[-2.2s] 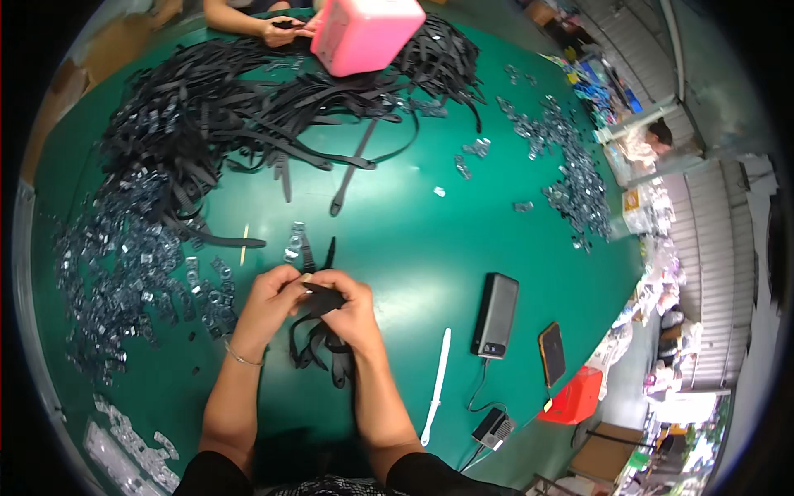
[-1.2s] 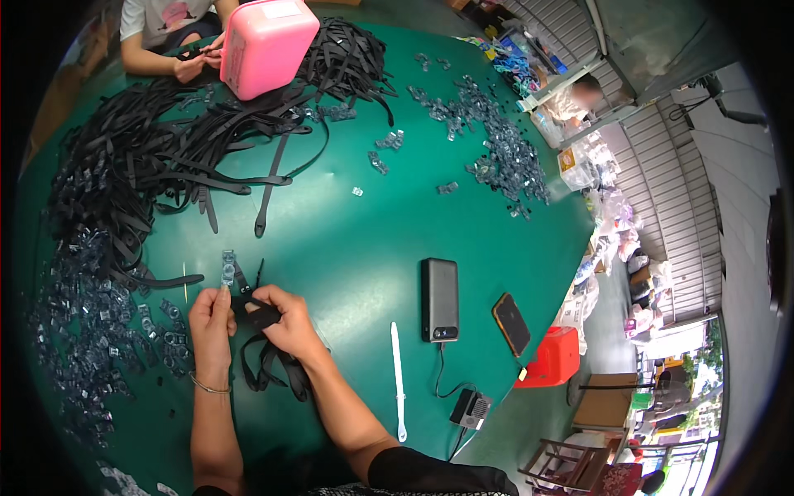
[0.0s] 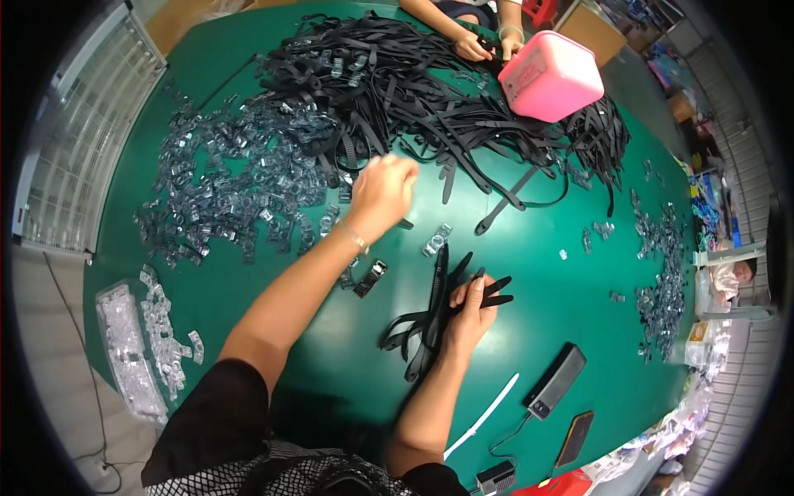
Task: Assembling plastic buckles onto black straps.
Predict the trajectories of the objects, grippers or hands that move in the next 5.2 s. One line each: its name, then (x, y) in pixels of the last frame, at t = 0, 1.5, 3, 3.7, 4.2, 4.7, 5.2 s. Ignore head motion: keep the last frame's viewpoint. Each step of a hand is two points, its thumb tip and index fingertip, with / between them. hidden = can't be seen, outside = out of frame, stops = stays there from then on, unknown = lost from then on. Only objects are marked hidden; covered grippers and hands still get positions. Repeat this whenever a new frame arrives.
left hand: (412, 179)/(414, 170) (440, 260)/(445, 264) (437, 259)/(432, 248) (386, 155)/(387, 146) (393, 165)/(392, 160) (450, 258)/(456, 254) (453, 272)/(458, 268)
right hand: (481, 279)/(475, 278) (450, 283)/(459, 281) (488, 287)/(481, 274) (488, 281)/(489, 266) (479, 279)/(483, 271) (466, 281)/(462, 286) (454, 282)/(454, 285)

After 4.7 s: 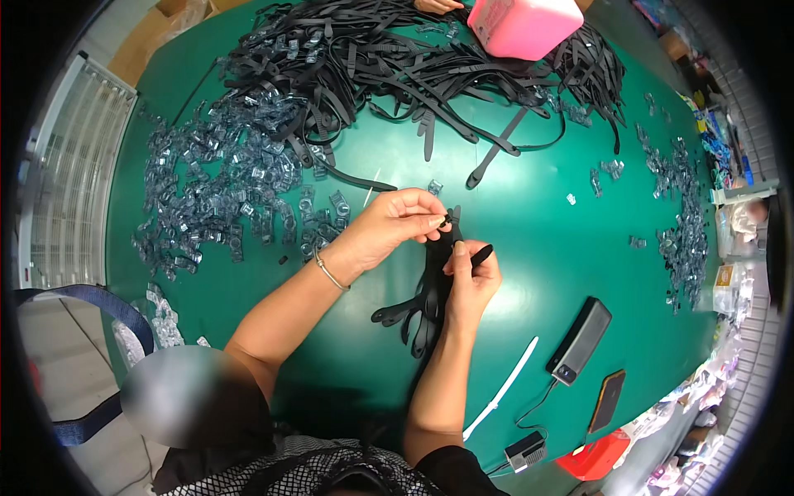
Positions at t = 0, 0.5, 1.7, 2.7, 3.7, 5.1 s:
left hand: (437, 218)/(444, 214) (443, 234)/(449, 229) (423, 168)/(417, 164) (434, 212)/(436, 195) (441, 241)/(446, 223) (419, 213)/(432, 216)
right hand: (461, 242)/(458, 248) (449, 244)/(450, 248) (480, 245)/(472, 229) (471, 240)/(471, 236) (483, 246)/(476, 247) (442, 249)/(447, 251)

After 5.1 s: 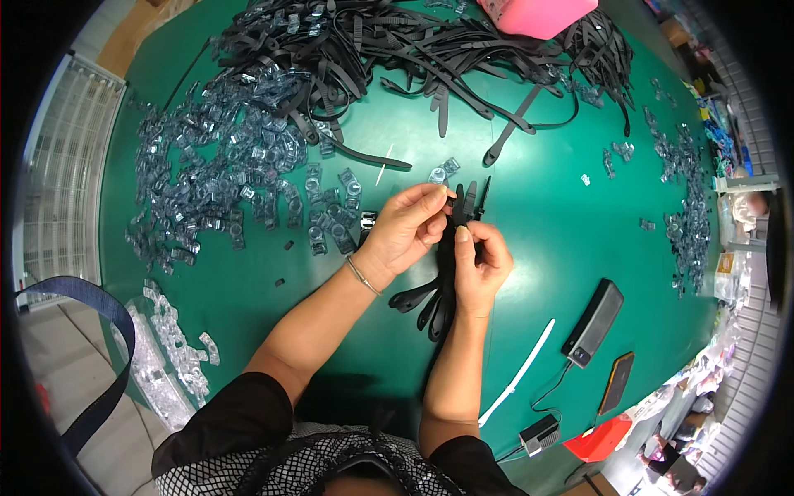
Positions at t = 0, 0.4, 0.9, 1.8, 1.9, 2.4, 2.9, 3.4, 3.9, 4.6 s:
left hand: (437, 192)/(451, 195) (447, 200)/(457, 204) (447, 208)/(450, 209) (433, 200)/(430, 212) (434, 200)/(432, 214) (426, 191)/(422, 207) (422, 187)/(423, 203) (420, 188)/(423, 200) (421, 189)/(425, 200) (423, 193)/(425, 207)
right hand: (460, 230)/(466, 232) (458, 230)/(464, 232) (453, 224)/(455, 225) (439, 227)/(457, 209) (439, 229)/(458, 213) (434, 226)/(452, 217) (432, 224)/(452, 220) (436, 223)/(453, 209) (445, 220)/(456, 213) (443, 220)/(455, 223)

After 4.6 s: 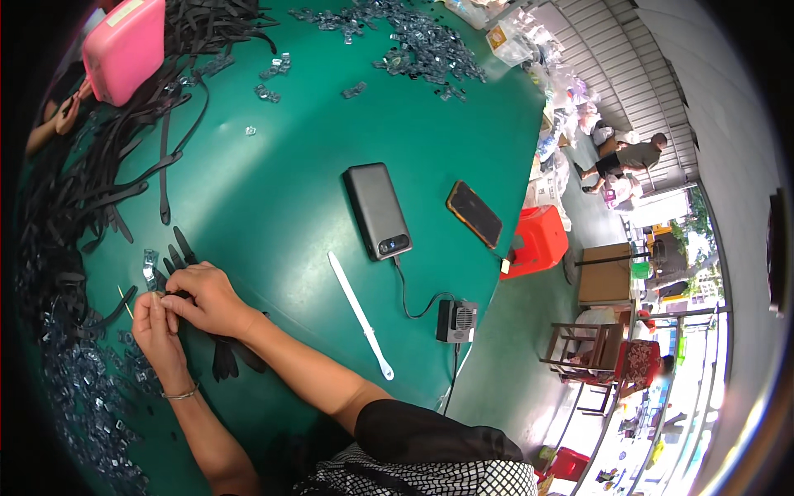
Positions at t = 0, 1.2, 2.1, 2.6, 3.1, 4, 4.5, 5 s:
translucent plastic buckle: (150, 268) (150, 268) (150, 268) (150, 268) (150, 268) (150, 268) (133, 279) (144, 290)
left hand: (152, 297)/(162, 302) (156, 298)/(172, 308) (160, 297)/(176, 306) (158, 299)/(177, 319) (159, 294)/(173, 308) (159, 290)/(148, 277) (130, 299)/(124, 286) (138, 307)/(133, 285)
right hand: (168, 303)/(178, 293) (171, 301)/(186, 304) (174, 298)/(186, 301) (181, 298)/(188, 306) (192, 292)/(193, 297) (189, 268)/(183, 248) (180, 313)/(168, 285) (181, 278)/(175, 261)

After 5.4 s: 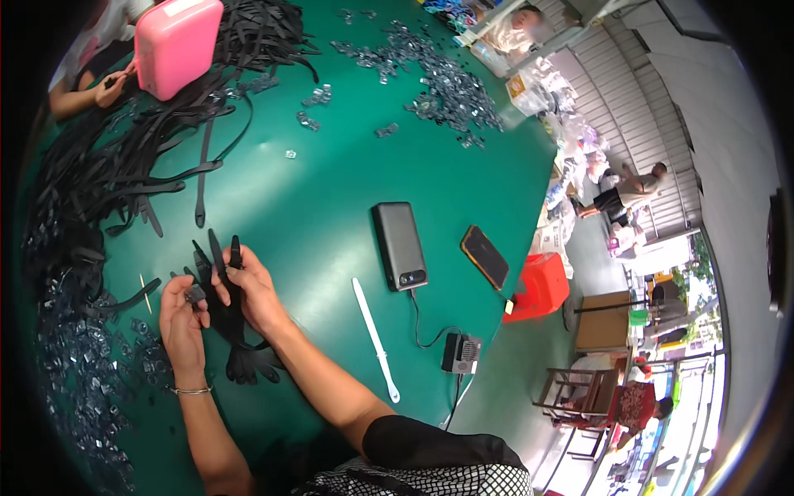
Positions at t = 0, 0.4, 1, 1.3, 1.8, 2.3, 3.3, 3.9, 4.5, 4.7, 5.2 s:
bunch of black straps: (230, 316) (232, 322) (239, 320) (234, 319) (231, 322) (228, 322) (229, 323) (228, 331) stops
translucent plastic buckle: (193, 294) (199, 287) (198, 293) (196, 294) (191, 295) (189, 299) (188, 308) (205, 306) (216, 304) stops
left hand: (187, 301)/(188, 276) (191, 294)/(192, 275) (188, 292)/(195, 282) (185, 294)/(193, 284) (179, 295)/(190, 285) (176, 295)/(191, 291) (169, 302)/(186, 300) (190, 300)/(207, 306) (202, 298)/(218, 306) (207, 296)/(216, 301) (211, 302)/(213, 304)
right hand: (229, 269)/(224, 257) (222, 266)/(217, 266) (228, 263)/(222, 265) (227, 269)/(221, 271) (225, 275)/(220, 276) (217, 282)/(215, 281) (204, 298)/(209, 301) (227, 296)/(227, 296) (226, 291)/(226, 290) (224, 294)/(226, 280) (232, 298)/(231, 299)

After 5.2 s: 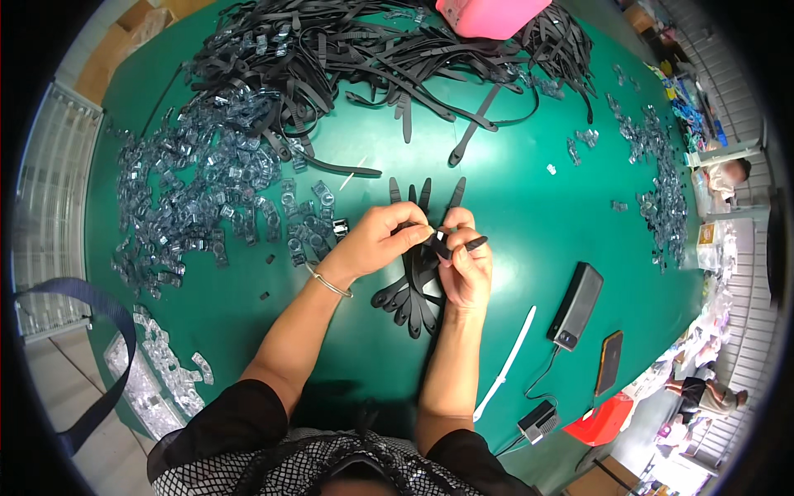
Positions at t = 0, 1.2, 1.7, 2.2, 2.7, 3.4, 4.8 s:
translucent plastic buckle: (439, 238) (432, 245) (441, 247) (429, 238) (428, 236) (426, 232) (423, 240)
left hand: (426, 233)/(423, 235) (422, 243)/(419, 246) (427, 242)/(423, 240) (426, 246)/(428, 233) (429, 253)/(423, 260) (423, 215)/(429, 240) (414, 231)/(416, 235)
right hand: (458, 247)/(449, 246) (422, 259)/(435, 235) (417, 258)/(429, 233) (437, 231)/(434, 248) (444, 243)/(437, 261) (424, 246)/(443, 220) (421, 252)/(437, 234)

